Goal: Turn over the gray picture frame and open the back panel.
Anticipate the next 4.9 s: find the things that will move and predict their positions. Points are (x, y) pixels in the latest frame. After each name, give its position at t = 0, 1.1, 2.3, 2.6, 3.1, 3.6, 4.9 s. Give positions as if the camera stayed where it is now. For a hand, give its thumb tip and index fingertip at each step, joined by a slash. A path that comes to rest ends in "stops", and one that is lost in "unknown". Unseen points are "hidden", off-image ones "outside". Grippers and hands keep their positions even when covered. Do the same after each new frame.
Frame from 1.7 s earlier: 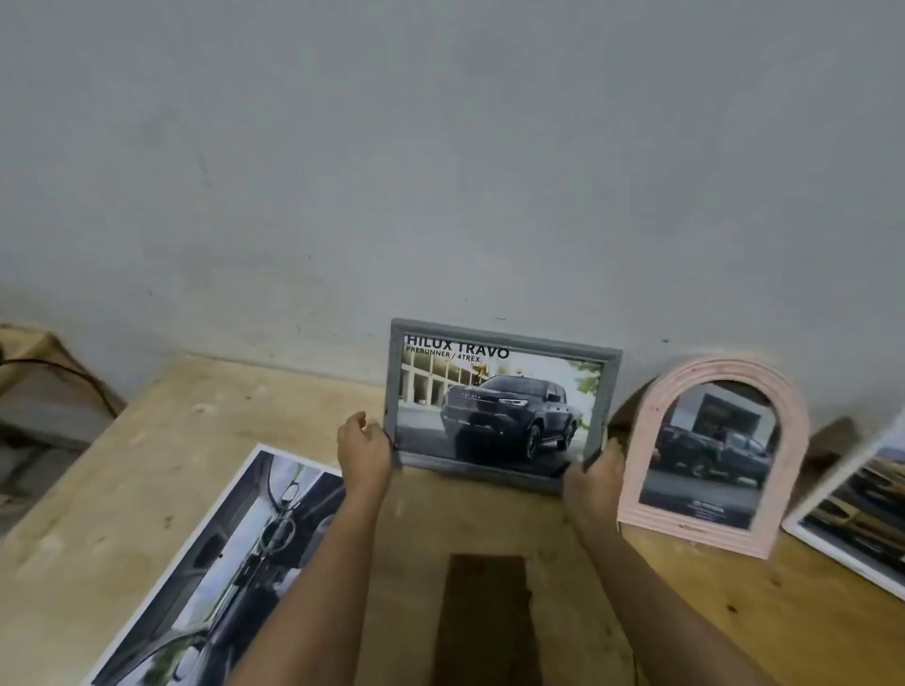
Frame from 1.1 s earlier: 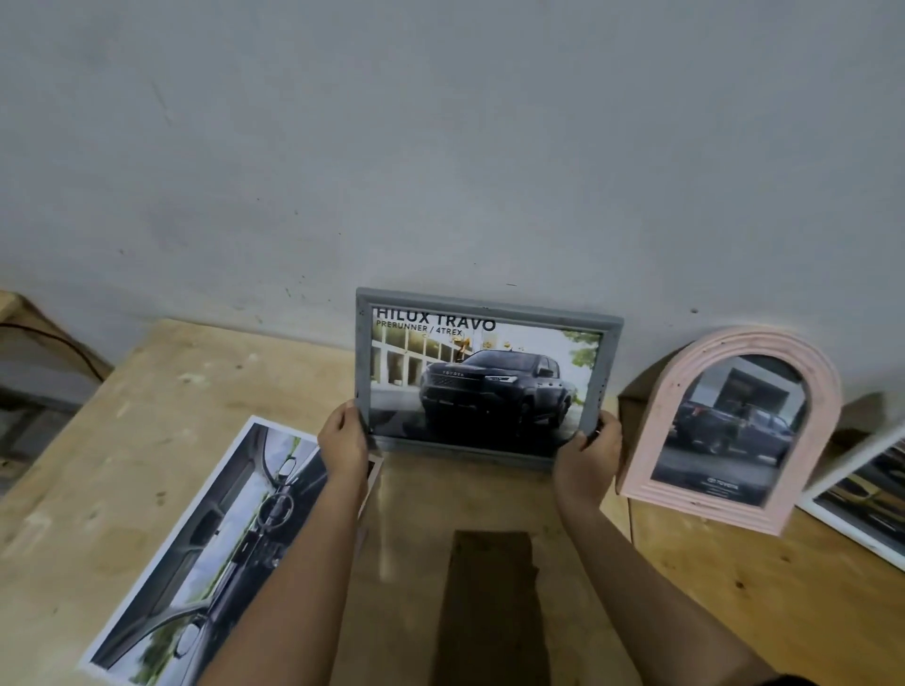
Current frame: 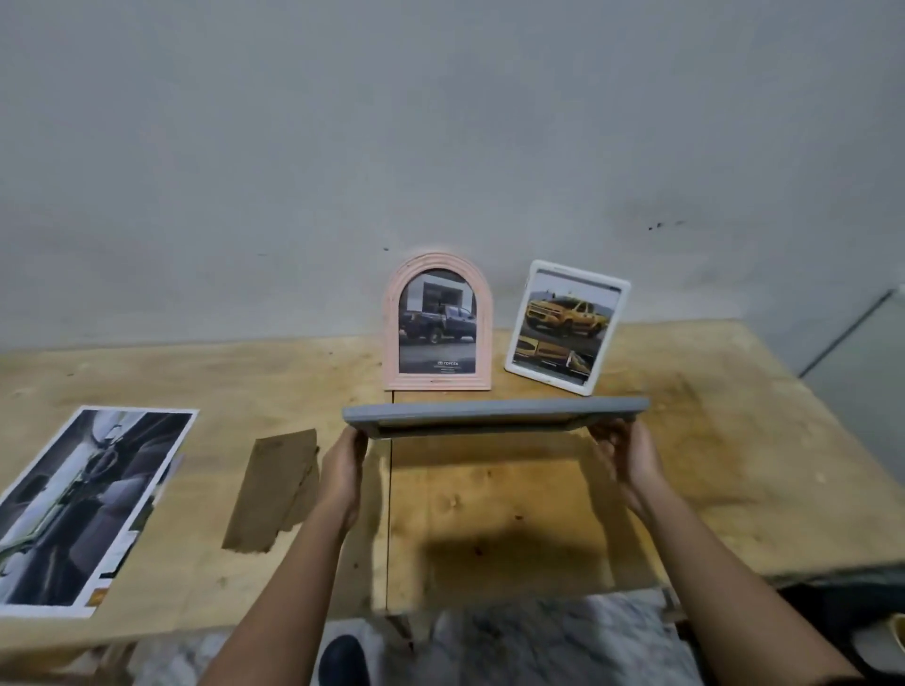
gray picture frame: (495, 416) (484, 489) (482, 488) (482, 489) (484, 489) (486, 485) (468, 499)
stained brown back panel: hidden (483, 494) (482, 491) (485, 491) (495, 484) (512, 487) (649, 502)
left hand: (360, 427)/(374, 419) (386, 491)/(377, 447) (375, 510)/(376, 481) (376, 510)/(375, 483) (380, 506)/(377, 480) (376, 504)/(374, 488) (353, 531)/(351, 506)
right hand: (621, 415)/(594, 416) (578, 472)/(569, 451) (548, 485)/(579, 507) (555, 484)/(574, 497) (567, 476)/(574, 474) (593, 480)/(606, 489) (706, 534)/(710, 539)

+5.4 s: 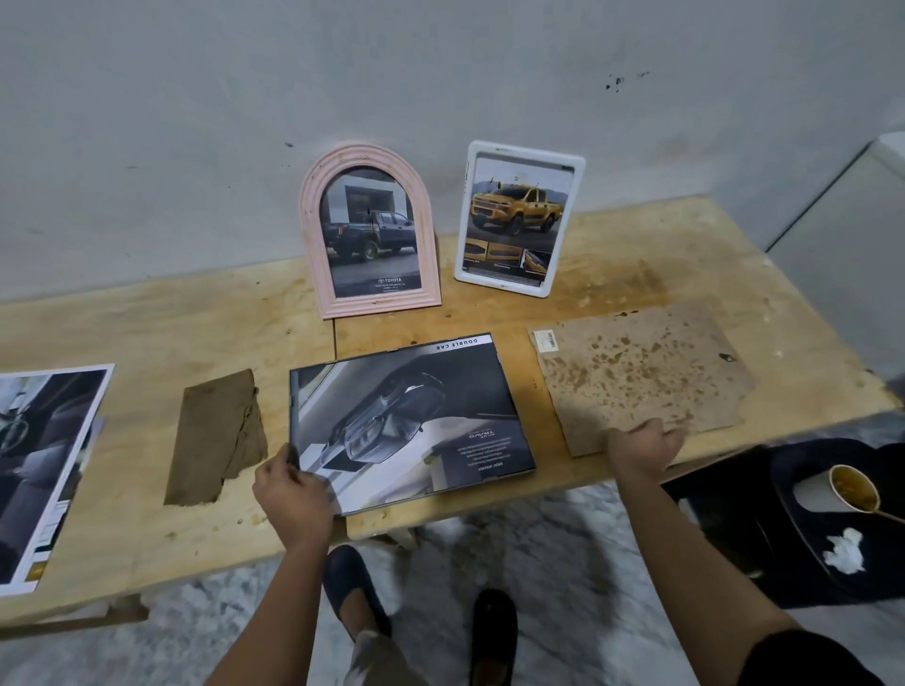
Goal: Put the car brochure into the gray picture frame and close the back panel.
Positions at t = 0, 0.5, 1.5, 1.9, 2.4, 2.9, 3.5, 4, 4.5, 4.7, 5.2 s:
gray picture frame: (407, 423) (417, 424) (420, 423) (419, 423) (420, 422) (421, 420) (435, 404) stops
Hilux Travo car brochure: (407, 423) (407, 423) (390, 423) (392, 423) (387, 421) (394, 408) (400, 363) (67, 378) outside outside outside
left hand: (290, 474)/(287, 449) (291, 471)/(287, 447) (328, 459)/(297, 438) (325, 463)/(298, 441) (325, 462)/(298, 439) (322, 450)/(303, 444) (297, 400)/(301, 396) (3, 475)/outside outside outside outside
right hand: (618, 431)/(656, 424) (534, 430)/(533, 418) (468, 418)/(501, 395) (457, 425)/(502, 389) (480, 393)/(490, 383) (481, 373)/(477, 364) (495, 334)/(492, 325) (222, 339)/(217, 323) outside outside outside

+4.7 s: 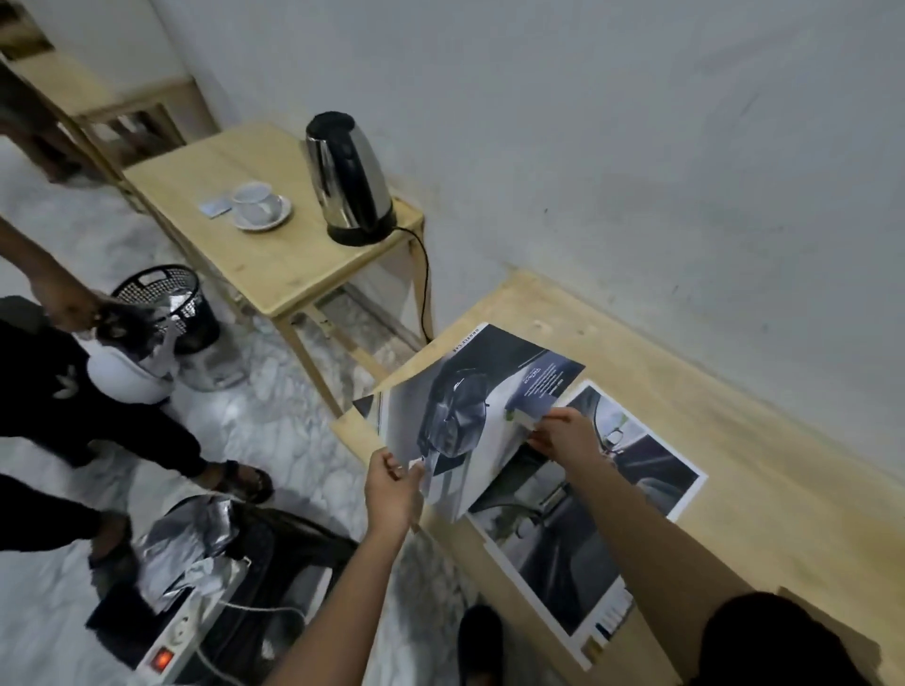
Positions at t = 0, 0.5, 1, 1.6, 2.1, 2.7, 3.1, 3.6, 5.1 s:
car interior brochure: (583, 506) (583, 506) (575, 501) (588, 508) (605, 495) (751, 500) outside outside outside
left hand: (420, 463)/(403, 463) (416, 461)/(381, 446) (483, 514)/(444, 497) (520, 518)/(504, 516) (543, 514)/(510, 491) (656, 522)/(670, 527) (825, 663)/(821, 649) outside outside
right hand: (540, 429)/(541, 425) (536, 436)/(540, 423) (657, 471)/(689, 467) (666, 492)/(697, 493) (710, 493)/(714, 481) (879, 555)/(880, 522) outside outside outside

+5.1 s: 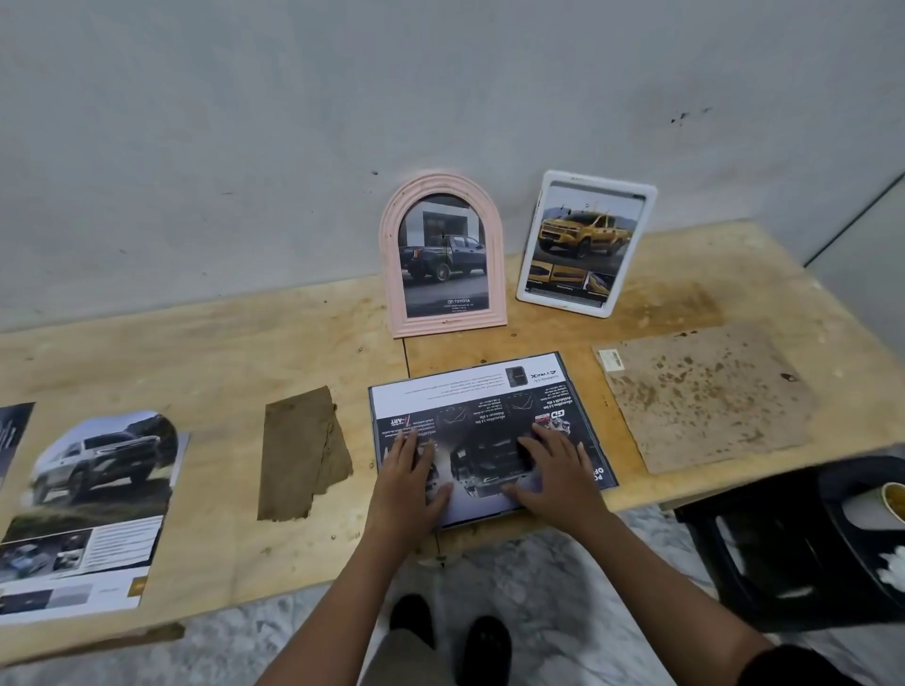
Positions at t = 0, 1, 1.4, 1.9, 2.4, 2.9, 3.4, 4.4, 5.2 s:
stained brown back panel: (704, 396) (704, 396) (711, 400) (731, 397) (568, 410) (485, 451) (487, 440) (506, 425) (504, 424)
car interior brochure: (488, 440) (451, 450) (451, 450) (451, 450) (451, 450) (451, 450) hidden hidden hidden
left hand: (453, 474)/(428, 433) (577, 388)/(574, 374) (636, 376)/(611, 387) (637, 367)/(643, 376) (467, 398)/(465, 390) (381, 455)/(379, 442) (410, 453)/(388, 430) (493, 468)/(433, 415) (499, 481)/(432, 416)
right hand: (504, 481)/(520, 434) (667, 396)/(663, 401) (796, 380)/(810, 391) (818, 380)/(831, 394) (661, 392)/(677, 396) (570, 422)/(582, 425) (574, 424)/(582, 412) (527, 440)/(546, 392) (528, 480)/(547, 394)

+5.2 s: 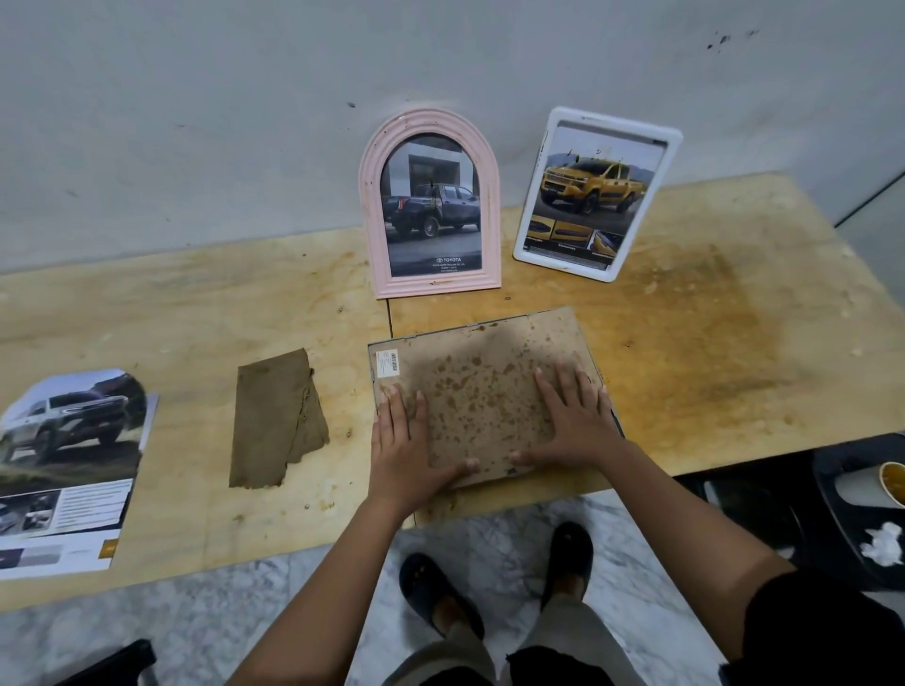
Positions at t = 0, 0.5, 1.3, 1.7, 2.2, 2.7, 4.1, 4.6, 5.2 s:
gray picture frame: (489, 399) (489, 399) (489, 399) (489, 399) (489, 399) (489, 399) (479, 318) (472, 370) (471, 406)
stained brown back panel: (489, 399) (490, 397) (487, 399) (488, 398) (488, 401) (488, 399) (481, 319) hidden hidden
car interior brochure: hidden hidden hidden hidden hidden hidden hidden (474, 364) (474, 402)
left hand: (478, 463)/(414, 387) (487, 448)/(416, 382) (479, 451)/(430, 364) (478, 456)/(430, 366) (483, 454)/(428, 368) (481, 455)/(425, 367) (347, 325)/(339, 315) (321, 386)/(340, 373) (363, 447)/(369, 417)
right hand: (511, 458)/(538, 366) (506, 459)/(538, 367) (526, 437)/(530, 337) (532, 441)/(531, 341) (529, 444)/(535, 356) (517, 440)/(535, 372) (611, 305)/(611, 298) (611, 362)/(600, 356) (589, 415)/(587, 392)

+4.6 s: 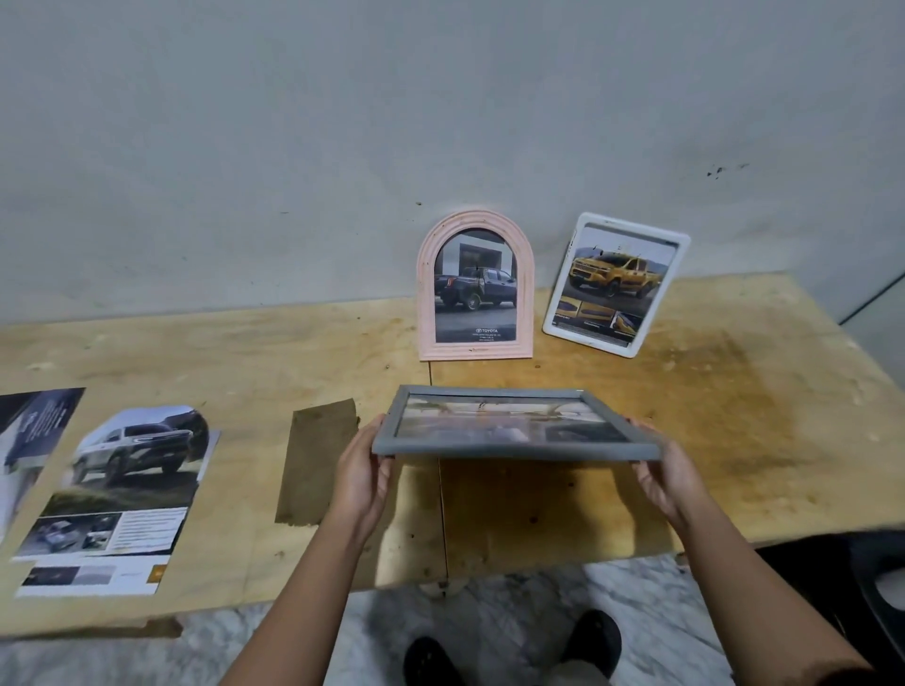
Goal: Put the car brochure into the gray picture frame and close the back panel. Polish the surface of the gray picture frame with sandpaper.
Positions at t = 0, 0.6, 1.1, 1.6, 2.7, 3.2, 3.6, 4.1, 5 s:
gray picture frame: (512, 423) (506, 462) (503, 462) (503, 463) (505, 477) stops
car interior brochure: (509, 421) (506, 461) (503, 462) (503, 463) (505, 479) stops
brown sandpaper: (318, 461) (318, 461) (327, 450) (334, 440) (460, 412) (483, 396) (472, 403) (470, 411) (475, 418)
left hand: (376, 429)/(393, 419) (403, 493)/(410, 466) (323, 484)/(286, 464) (336, 438)/(333, 447) (446, 413)/(440, 393) (396, 401)/(435, 421) (419, 390)/(461, 405) (438, 392)/(431, 384) (454, 404)/(447, 406)
right hand: (637, 427)/(627, 420) (616, 479)/(613, 457) (615, 481)/(614, 464) (603, 488)/(611, 467) (498, 368)/(505, 373) (493, 362)/(493, 361) (512, 375)/(513, 368) (504, 394)/(515, 388) (511, 402)/(523, 394)

